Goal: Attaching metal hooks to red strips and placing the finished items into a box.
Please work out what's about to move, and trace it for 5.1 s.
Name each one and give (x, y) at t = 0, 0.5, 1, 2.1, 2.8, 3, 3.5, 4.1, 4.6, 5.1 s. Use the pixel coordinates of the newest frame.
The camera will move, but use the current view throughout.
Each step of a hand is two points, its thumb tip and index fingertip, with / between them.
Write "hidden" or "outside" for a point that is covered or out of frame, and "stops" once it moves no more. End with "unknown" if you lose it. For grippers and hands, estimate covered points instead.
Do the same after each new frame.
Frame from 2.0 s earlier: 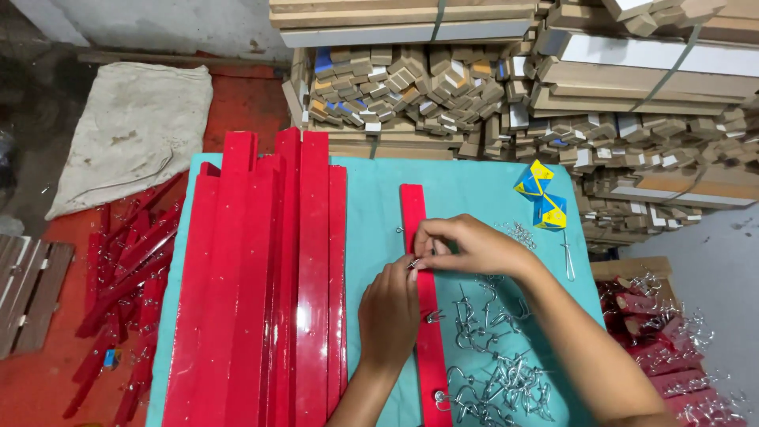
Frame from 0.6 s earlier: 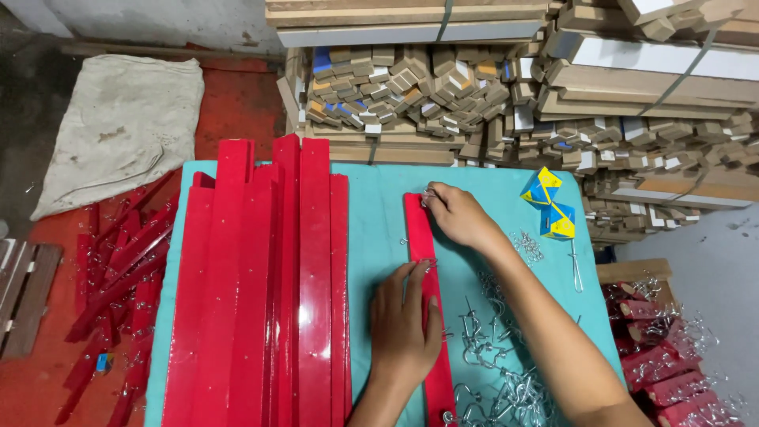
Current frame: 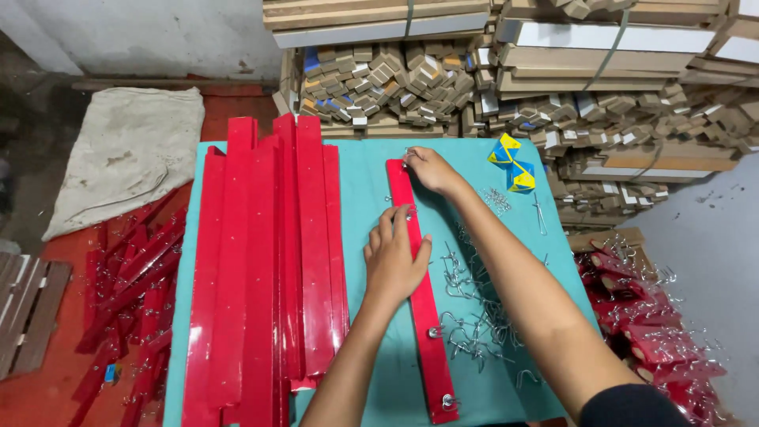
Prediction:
red strip with hooks: (421, 287) (421, 287) (409, 280) (507, 289) (627, 322) (606, 309) (637, 313) stops
metal hook: (407, 159) (402, 153) (401, 166) (668, 206) outside hidden hidden hidden hidden hidden
small bunch of red hook strips: hidden hidden hidden hidden hidden hidden (684, 352) (686, 352) (700, 356) (693, 355)
left hand: (429, 241)/(409, 207) (432, 241)/(408, 203) (427, 316)/(388, 279) (543, 379)/(538, 346) (680, 346)/(671, 322) (631, 314)/(622, 301) (649, 332)/(645, 308) (649, 359)/(644, 324) (688, 381)/(692, 363) (733, 318)/(736, 307)
right hand: (407, 157)/(403, 165) (402, 156)/(398, 164) (424, 208)/(426, 212) (626, 333)/(587, 309) (743, 320)/(698, 327) (690, 316)/(660, 328) (676, 340)/(664, 339) (661, 348)/(661, 342) (658, 352)/(667, 350) (636, 330)/(656, 341)

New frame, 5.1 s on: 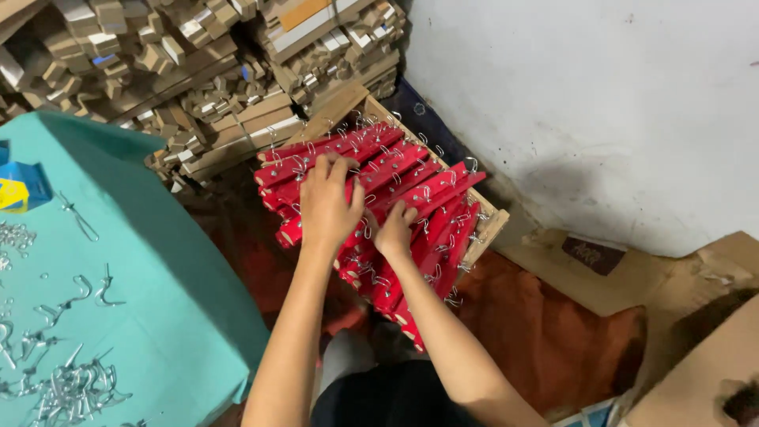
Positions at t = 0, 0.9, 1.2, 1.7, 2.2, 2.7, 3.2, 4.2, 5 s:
small bunch of red hook strips: (425, 198) (434, 220) (431, 245) (434, 244) (437, 240) (445, 241) (411, 219) (353, 173) (353, 174)
left hand: (358, 183)/(356, 168) (344, 266)/(331, 254) (364, 248)/(343, 261) (395, 244)/(367, 262) (395, 232)/(366, 256) (375, 252)/(361, 282) (425, 231)/(410, 231) (343, 195)/(340, 166) (345, 134)/(321, 131)
right hand: (365, 211)/(399, 202) (415, 226)/(433, 225) (405, 284)/(451, 249) (415, 270)/(465, 258) (412, 267)/(456, 257) (426, 258)/(457, 256) (383, 254)/(427, 230) (376, 160)/(372, 198) (353, 153)/(377, 196)

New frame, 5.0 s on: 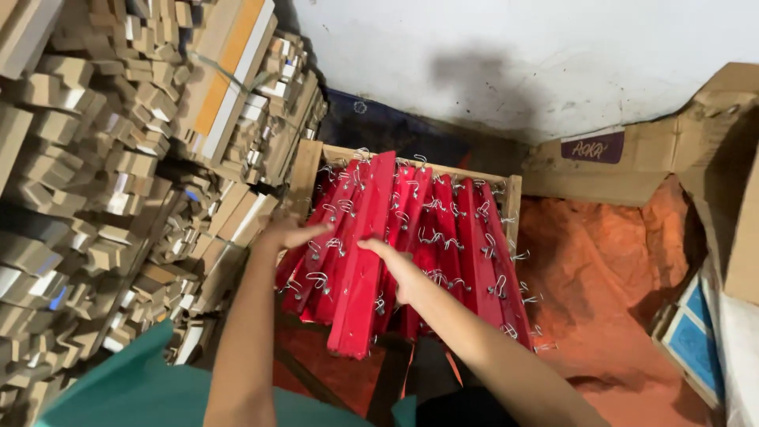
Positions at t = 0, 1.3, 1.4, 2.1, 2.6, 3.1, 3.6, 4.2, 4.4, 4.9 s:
bundle of red hook strips: (350, 249) (352, 243) (354, 245) (353, 246) (353, 245) (361, 252) (342, 258) (369, 282) (381, 349) outside
left hand: (337, 226)/(305, 226) (339, 219)/(317, 231) (337, 231)/(316, 235) (318, 248)/(303, 231) (333, 252)/(308, 226) (343, 269)/(314, 238) (330, 308)/(301, 265) (372, 394)/(294, 310) outside outside
right hand: (356, 239)/(395, 252) (363, 237)/(414, 246) (363, 235)/(414, 246) (368, 242)/(411, 246) (358, 247)/(406, 238) (374, 255)/(417, 247) (371, 305)/(397, 245) (427, 383)/(438, 256) outside/(437, 325) outside

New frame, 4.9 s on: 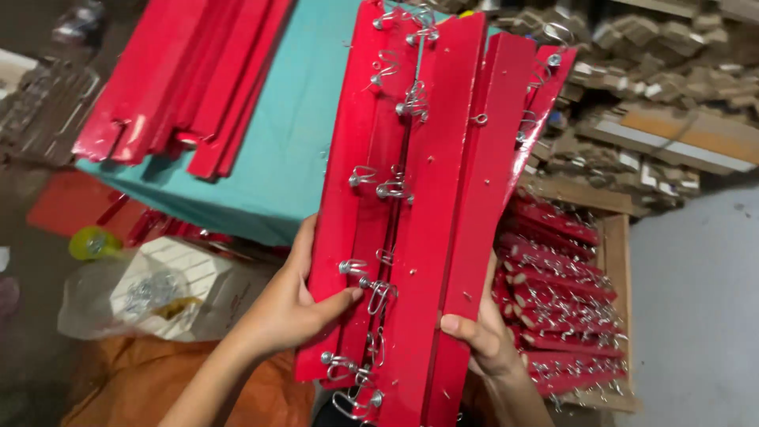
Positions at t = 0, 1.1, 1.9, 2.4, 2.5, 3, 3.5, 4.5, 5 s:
bundle of red hook strips: (421, 213) outside (175, 143) (186, 135) (186, 135) (186, 135) (186, 135) hidden hidden
left hand: (359, 284)/(338, 207) outside (128, 143)/(122, 127) (150, 205)/(163, 201) (141, 212)/(155, 208) (83, 226)/(96, 215) (128, 245)/(139, 250) (600, 283)/(599, 267) (585, 282)/(550, 247)
right hand: (447, 318)/(468, 242) outside (157, 145)/(164, 151) (171, 165)/(184, 155) (178, 174)/(188, 165) (148, 205)/(146, 204) (141, 258)/(134, 257) (601, 398)/(563, 405) (603, 358)/(567, 377)

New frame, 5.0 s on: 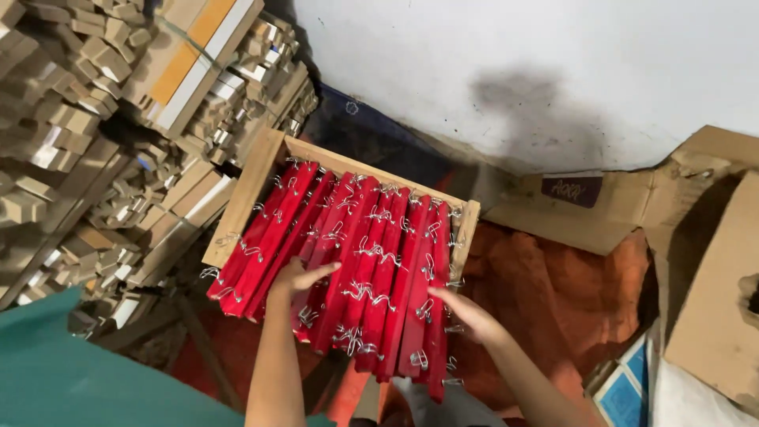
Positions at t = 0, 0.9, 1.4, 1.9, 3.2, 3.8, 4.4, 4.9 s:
bundle of red hook strips: (379, 279) (384, 278) (384, 277) (378, 274) (380, 277) (390, 270) stops
left hand: (340, 266)/(298, 264) (353, 281)/(312, 258) (360, 284)/(320, 250) (338, 252)/(334, 261) (362, 290)/(343, 291) (388, 263)/(373, 271) (398, 291)/(351, 287) (389, 327)/(383, 311)
right hand: (425, 280)/(441, 291) (425, 303)/(431, 287) (412, 293)/(436, 277) (418, 295)/(431, 283) (416, 324)/(422, 294) (405, 288)/(431, 285) (423, 318)/(428, 295) (428, 327)/(429, 295)

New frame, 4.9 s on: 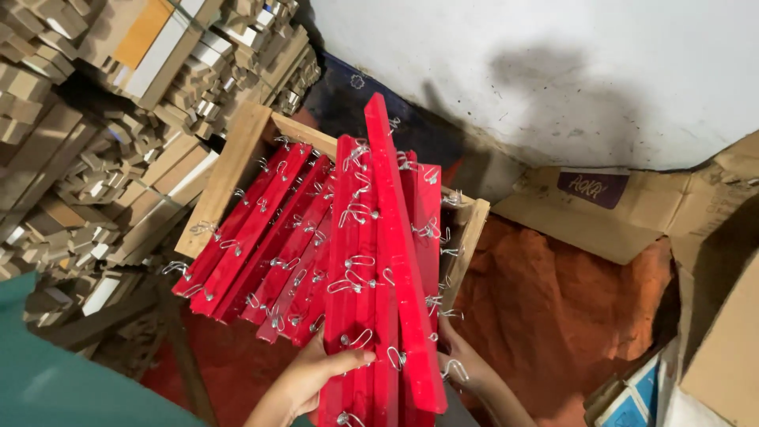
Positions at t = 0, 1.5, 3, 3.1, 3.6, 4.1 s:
bundle of red hook strips: (382, 285) outside outside outside outside outside
left hand: (371, 357)/(368, 331) outside outside outside outside outside
right hand: (420, 349)/(424, 307) outside outside outside outside outside

